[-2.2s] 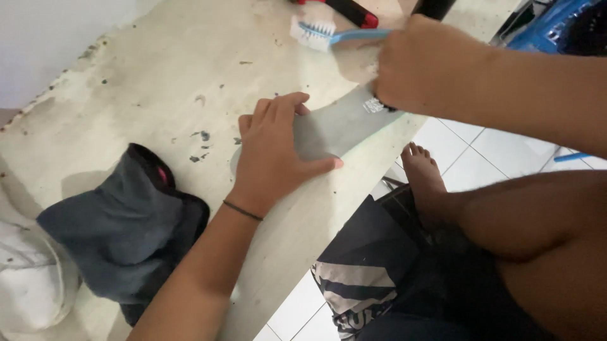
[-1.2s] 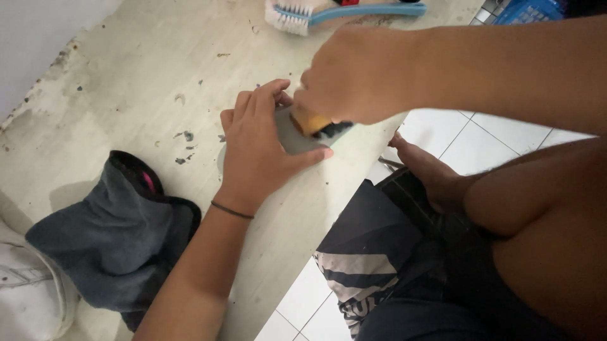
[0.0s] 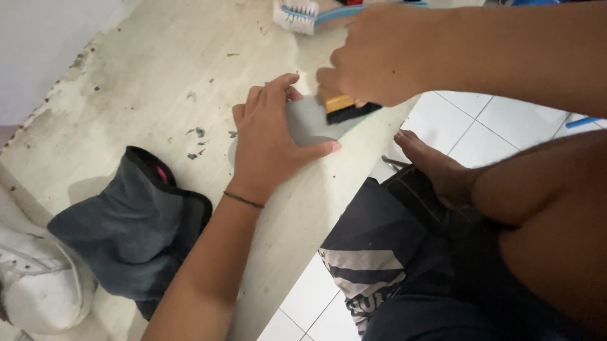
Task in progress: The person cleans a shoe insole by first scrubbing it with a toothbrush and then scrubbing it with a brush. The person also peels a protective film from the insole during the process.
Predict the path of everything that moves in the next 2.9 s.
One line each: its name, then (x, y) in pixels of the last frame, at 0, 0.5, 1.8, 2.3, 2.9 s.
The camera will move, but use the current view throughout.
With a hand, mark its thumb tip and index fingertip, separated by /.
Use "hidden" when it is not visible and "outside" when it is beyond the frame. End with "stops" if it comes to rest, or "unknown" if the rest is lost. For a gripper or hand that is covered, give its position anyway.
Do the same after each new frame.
right hand: (365, 83)/(350, 77) (352, 88)/(329, 81) (386, 75)/(375, 96) (366, 92)/(362, 98) (361, 99)/(339, 120)

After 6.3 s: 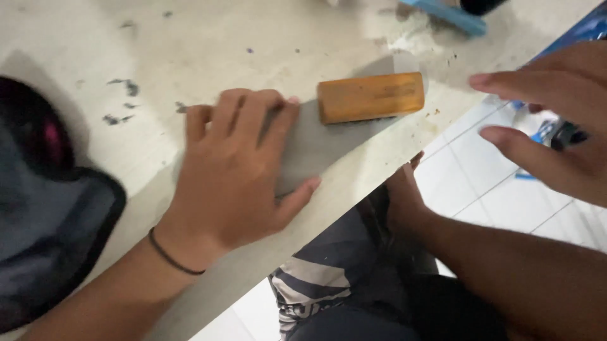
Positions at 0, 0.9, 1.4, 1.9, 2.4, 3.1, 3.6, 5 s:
wooden brush with black bristles: (370, 99) (395, 90) (389, 95) (358, 146) (343, 122) (420, 79) (359, 124) (316, 132)
gray shoe insole: (308, 140) (330, 147) (330, 138) (321, 144) (317, 165) (337, 136) (321, 150) (269, 171)
left hand: (319, 181)/(293, 108) (329, 187)/(296, 138) (338, 189)/(292, 143) (337, 193)/(296, 141) (335, 194)/(298, 140) (328, 185)/(298, 137) (327, 190)/(301, 129) (197, 81)/(235, 25)
right hand: (487, 132)/(475, 76) (400, 128)/(405, 69) (395, 138)/(401, 68) (362, 188)/(365, 125) (338, 171)/(340, 98) (421, 124)/(433, 63) (353, 164)/(349, 110) (348, 185)/(320, 112)

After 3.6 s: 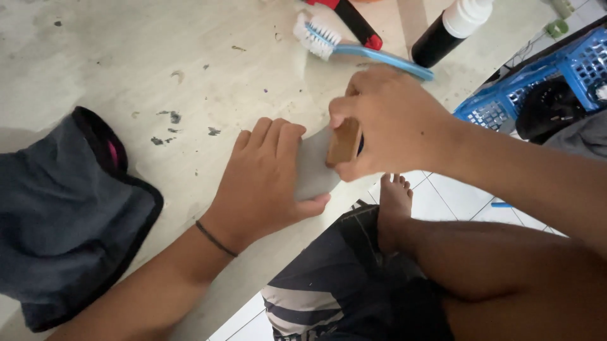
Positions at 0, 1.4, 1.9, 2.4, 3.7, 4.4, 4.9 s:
wooden brush with black bristles: (345, 141) (314, 146) (259, 131) (231, 98) (210, 150) (193, 139) (202, 157)
gray shoe insole: (317, 161) (280, 172) (228, 140) (273, 125) (259, 139) (252, 140) (252, 151)
left hand: (323, 195)/(302, 144) (237, 103)/(258, 71) (238, 165)/(212, 86) (190, 138)/(187, 116) (184, 137)/(179, 129) (170, 141)/(174, 139) (177, 146)/(176, 145)
right hand: (342, 172)/(336, 132) (340, 188)/(316, 130) (290, 160)/(251, 118) (263, 131)/(230, 86) (245, 180)/(209, 151) (227, 176)/(183, 134) (239, 191)/(197, 154)

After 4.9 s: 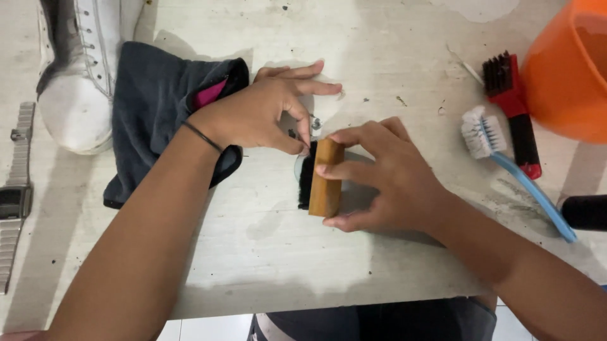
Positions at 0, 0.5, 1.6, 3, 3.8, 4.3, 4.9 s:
wooden brush with black bristles: (322, 177) (336, 154) (317, 193) (323, 170) (348, 169) (340, 184) (355, 233)
gray shoe insole: (360, 197) (375, 211) (354, 212) (363, 196) (372, 228) (373, 214) (384, 233)
left hand: (306, 152)/(306, 152) (293, 167)/(304, 161) (294, 168)/(306, 142) (294, 167)/(322, 134) (300, 172)/(326, 130) (303, 188)/(342, 122) (304, 188)/(345, 118)
right hand: (326, 221)/(321, 173) (338, 196)/(340, 146) (326, 234)/(318, 183) (327, 207)/(329, 159) (345, 209)/(350, 157) (347, 228)/(348, 179) (361, 281)/(358, 235)

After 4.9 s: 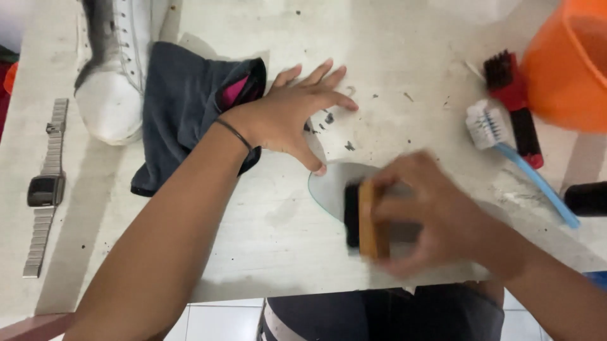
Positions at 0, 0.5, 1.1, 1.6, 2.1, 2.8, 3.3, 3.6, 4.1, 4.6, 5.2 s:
wooden brush with black bristles: (367, 219) (376, 191) (382, 195) (386, 201) (395, 189) (391, 247) (403, 203) (406, 227) (424, 236) (432, 261) (457, 230)
gray shoe insole: (395, 220) (401, 209) (412, 209) (409, 219) (416, 210) (376, 194) (375, 204) (376, 204) (385, 208) (395, 212) (411, 220)
left hand: (317, 178)/(355, 112) (318, 179)/(356, 115) (334, 199)/(366, 156) (332, 196)/(357, 171) (334, 197)/(368, 170) (341, 223)/(357, 177) (344, 228)/(364, 178) (344, 229)/(361, 178) (344, 229)/(360, 179) (344, 227)/(365, 178) (345, 226)/(367, 178)
right hand: (374, 265)/(370, 220) (379, 231)/(383, 181) (384, 231)/(388, 186) (383, 240)/(388, 198) (384, 221)/(401, 177) (399, 291)/(385, 247) (395, 236)/(404, 201) (406, 265)/(409, 234) (436, 283)/(429, 242) (443, 306)/(431, 265) (455, 273)/(467, 230)

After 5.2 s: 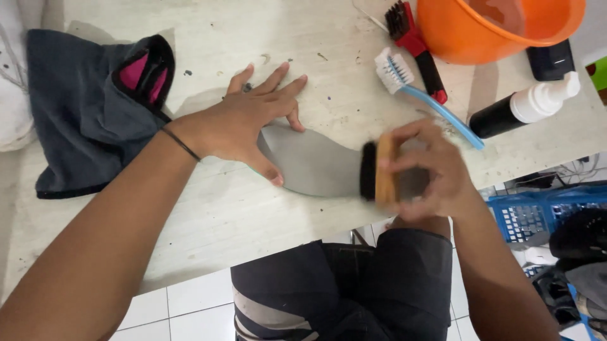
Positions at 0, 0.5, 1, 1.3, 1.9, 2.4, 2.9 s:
wooden brush with black bristles: (381, 170) (392, 187) (403, 174) (402, 169) (421, 160) (426, 183) (464, 175)
right hand: (387, 210)/(387, 168) (406, 226)/(393, 188) (410, 203)/(407, 166) (404, 202)/(407, 162) (414, 186)/(428, 152) (428, 219)/(427, 184) (455, 196)/(468, 166)

